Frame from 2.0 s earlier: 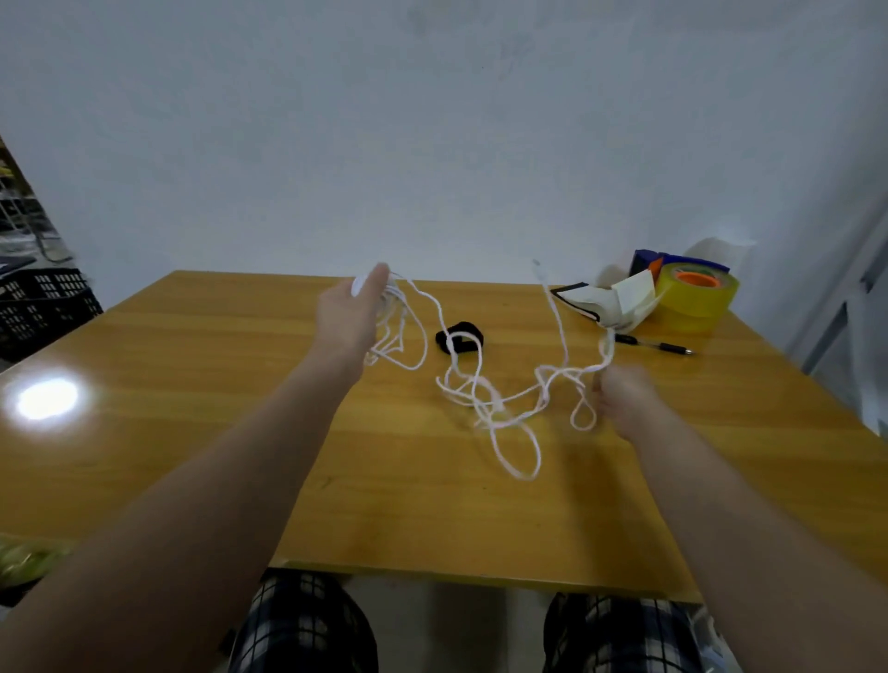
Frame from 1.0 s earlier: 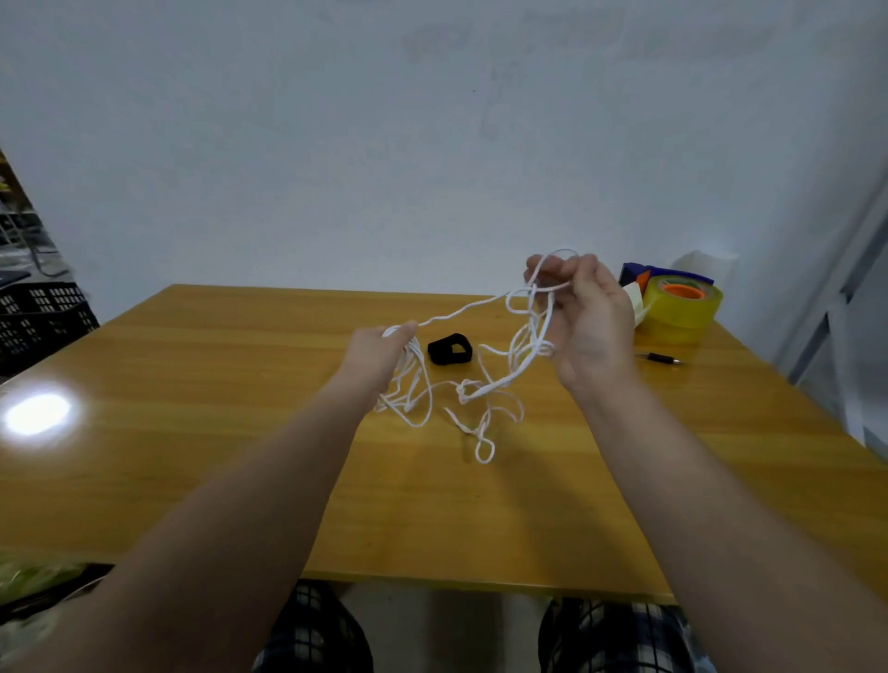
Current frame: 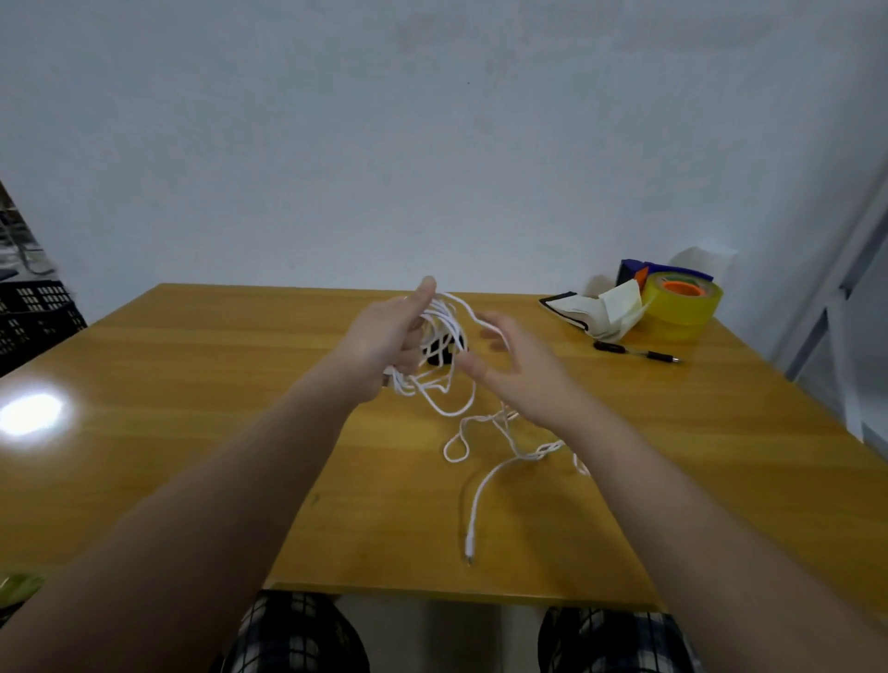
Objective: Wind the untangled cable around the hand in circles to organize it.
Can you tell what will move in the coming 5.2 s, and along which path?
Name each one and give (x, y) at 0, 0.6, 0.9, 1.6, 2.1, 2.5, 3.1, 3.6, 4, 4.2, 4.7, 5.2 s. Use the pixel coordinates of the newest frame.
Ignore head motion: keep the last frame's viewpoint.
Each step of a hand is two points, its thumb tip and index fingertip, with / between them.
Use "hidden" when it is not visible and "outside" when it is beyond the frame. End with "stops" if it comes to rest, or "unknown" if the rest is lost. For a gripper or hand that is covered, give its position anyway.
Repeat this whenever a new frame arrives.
white USB cable: (451, 377) (473, 356) (466, 361) (475, 407) (486, 422) (474, 376) (464, 368) (461, 359) (466, 350) (444, 346) (472, 351) (469, 343)
left hand: (432, 281)/(402, 318) (422, 282)/(433, 299) (399, 284)/(417, 292) (474, 350)/(489, 364) (489, 356)/(454, 380) (427, 363)/(414, 385) (460, 284)/(443, 306) (407, 292)/(396, 322) (327, 292)/(331, 320) (352, 268)/(357, 290) (412, 270)/(406, 297) (298, 306)/(312, 327)
right hand: (461, 346)/(469, 326) (519, 352)/(509, 366) (510, 388)/(485, 371) (465, 375)/(489, 362) (481, 385)/(475, 379) (590, 326)/(574, 333) (457, 322)/(462, 305) (484, 306)/(470, 316) (602, 304)/(585, 329) (584, 354)/(621, 347) (519, 293)/(502, 312) (614, 331)/(587, 343)

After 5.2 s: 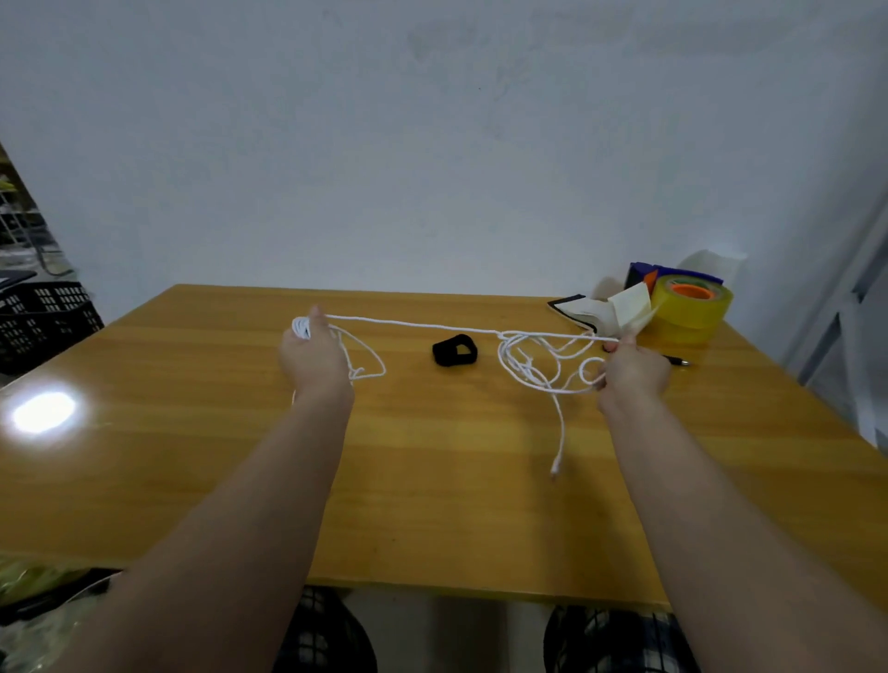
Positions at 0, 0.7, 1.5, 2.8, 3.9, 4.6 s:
white USB cable: (479, 344) (484, 372) (489, 391) (470, 390) (443, 357) (456, 360)
left hand: (313, 306)/(326, 327) (444, 268)/(451, 318) (476, 312)/(483, 349) (467, 302)/(443, 339) (375, 303)/(383, 330) (404, 323)/(388, 353)
right hand: (624, 333)/(596, 345) (461, 343)/(446, 328) (480, 339)/(512, 365) (462, 357)/(464, 361) (563, 329)/(547, 339) (545, 302)/(529, 317)

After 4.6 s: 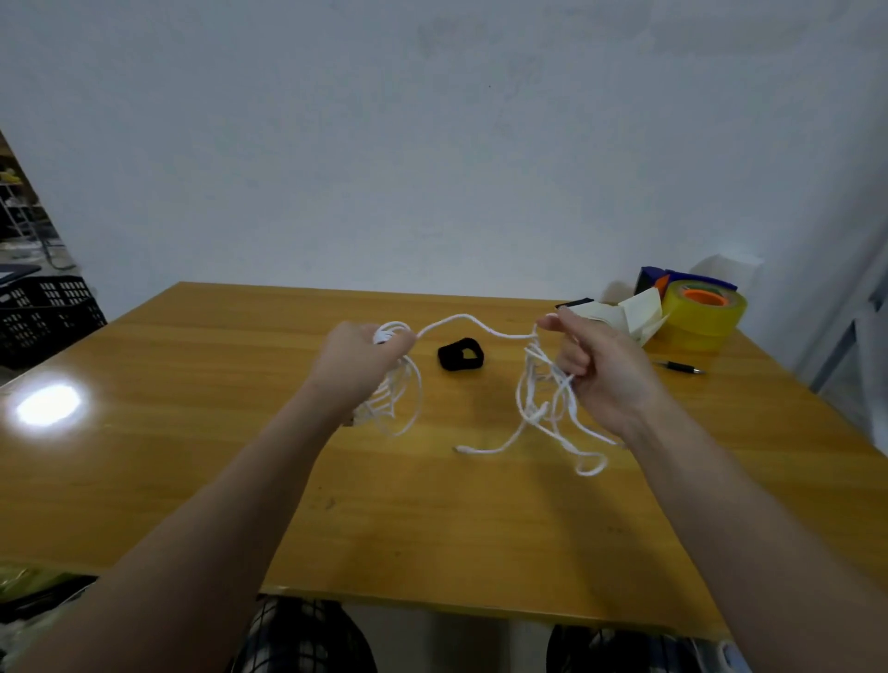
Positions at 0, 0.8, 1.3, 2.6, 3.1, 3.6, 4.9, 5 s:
white USB cable: (465, 368) (443, 361) (458, 338) (486, 367) (431, 308) (434, 327) (473, 357) (475, 351)
left hand: (411, 328)/(394, 359) (356, 307)/(368, 342) (395, 257)/(403, 307) (486, 277)/(492, 331) (386, 242)/(415, 242) (429, 272)/(437, 283) (472, 323)/(463, 341) (472, 321)/(469, 337)
right hand: (558, 309)/(540, 324) (589, 324)/(577, 343) (549, 337)/(574, 361) (544, 307)/(539, 349) (494, 387)/(468, 341) (477, 384)/(433, 361) (496, 366)/(502, 319) (509, 350)/(527, 293)

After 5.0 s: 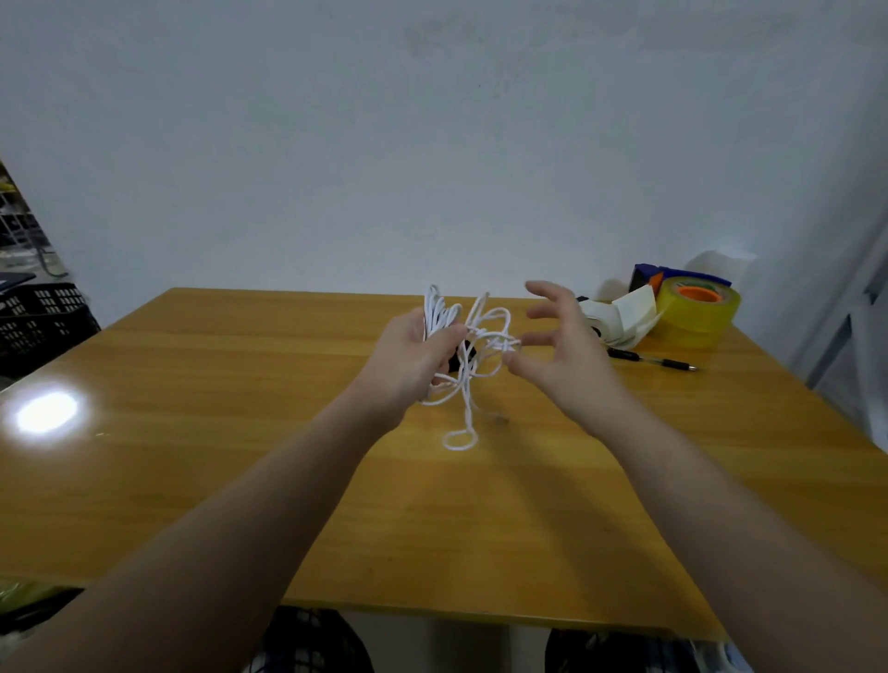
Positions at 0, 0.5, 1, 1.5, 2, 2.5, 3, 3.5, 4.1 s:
white USB cable: (465, 354) (479, 374) (474, 359) (451, 349) (439, 383) (464, 375) (438, 374) (440, 372) (449, 352)
left hand: (461, 323)/(458, 340) (474, 335)/(471, 357) (451, 328)/(440, 360) (381, 327)/(379, 347) (417, 333)/(414, 346) (450, 351)/(430, 375) (398, 312)/(391, 346) (418, 325)/(407, 352) (384, 313)/(373, 346)
right hand: (499, 352)/(516, 294) (489, 344)/(487, 334) (470, 344)/(495, 329) (578, 315)/(565, 313) (464, 374)/(440, 358) (486, 321)/(534, 343) (473, 359)/(461, 339) (483, 310)/(468, 308) (529, 333)/(521, 343)

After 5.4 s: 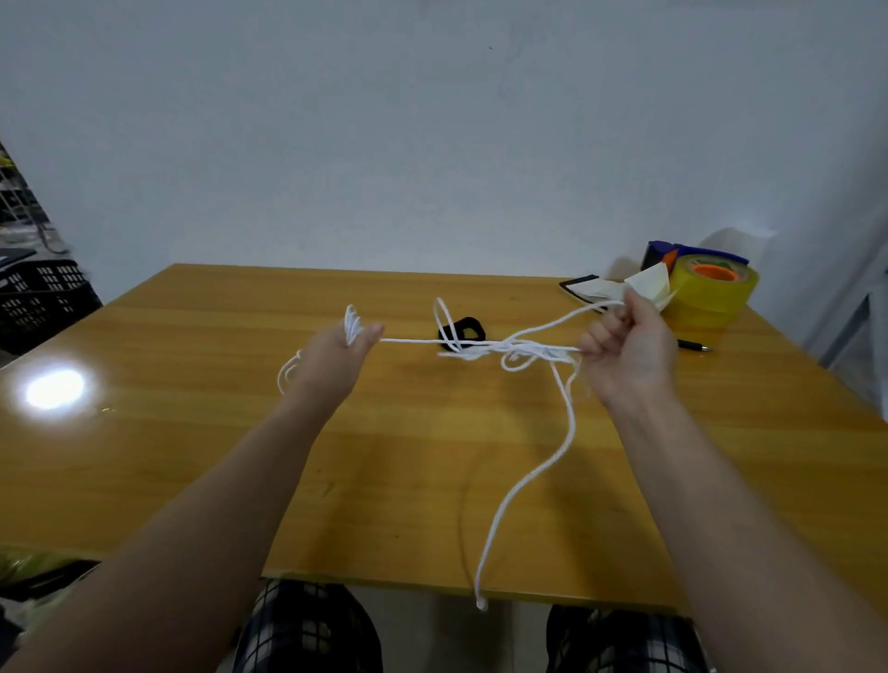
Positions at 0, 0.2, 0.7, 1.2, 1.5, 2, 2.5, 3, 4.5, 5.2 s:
white USB cable: (483, 350) (496, 377) (508, 375) (456, 340) (442, 359) (453, 366) (466, 343) (436, 323) (470, 363) (483, 381)
left hand: (378, 321)/(360, 354) (385, 327)/(357, 355) (481, 361)/(449, 373) (364, 262)/(344, 301) (374, 263)/(367, 306) (408, 264)/(406, 313) (456, 270)/(493, 283) (402, 244)/(409, 245) (415, 330)/(376, 397) (492, 292)/(464, 346)
right hand: (623, 286)/(626, 317) (563, 318)/(607, 349) (542, 316)/(543, 296) (574, 344)/(563, 368) (547, 366)/(547, 353) (483, 324)/(483, 332) (492, 367)/(497, 373) (486, 408)/(453, 382) (572, 364)/(577, 370) (470, 326)/(461, 312)

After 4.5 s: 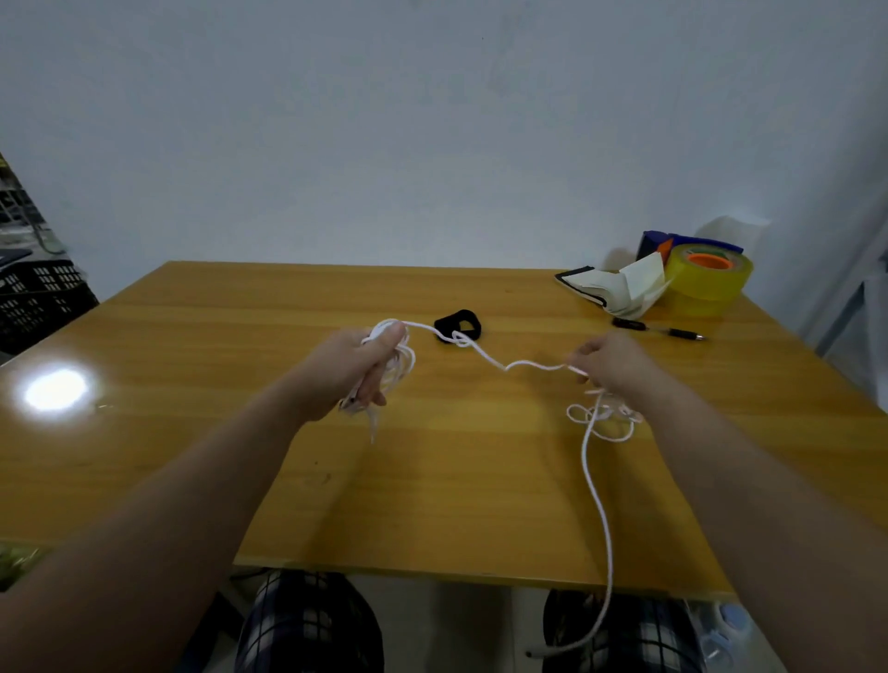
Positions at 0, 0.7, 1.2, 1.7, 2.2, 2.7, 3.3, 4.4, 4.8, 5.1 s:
white USB cable: (465, 354) (476, 370) (447, 349) (465, 349) (423, 295) (447, 356) (501, 385) (478, 370) (471, 375) (429, 327)
left hand: (408, 321)/(370, 389) (484, 282)/(456, 336) (438, 283)/(405, 327) (447, 265)/(420, 317) (387, 219)/(412, 220) (466, 325)/(460, 344) (473, 272)/(460, 341) (461, 279)/(465, 308) (486, 328)/(461, 348) (400, 259)/(386, 292)
right hand: (566, 354)/(571, 360) (462, 316)/(454, 303) (513, 306)/(501, 305) (564, 270)/(575, 315) (484, 399)/(494, 406) (488, 331)/(473, 332) (467, 365)/(453, 348) (468, 335)/(467, 344) (535, 282)/(532, 293) (585, 309)/(577, 323)

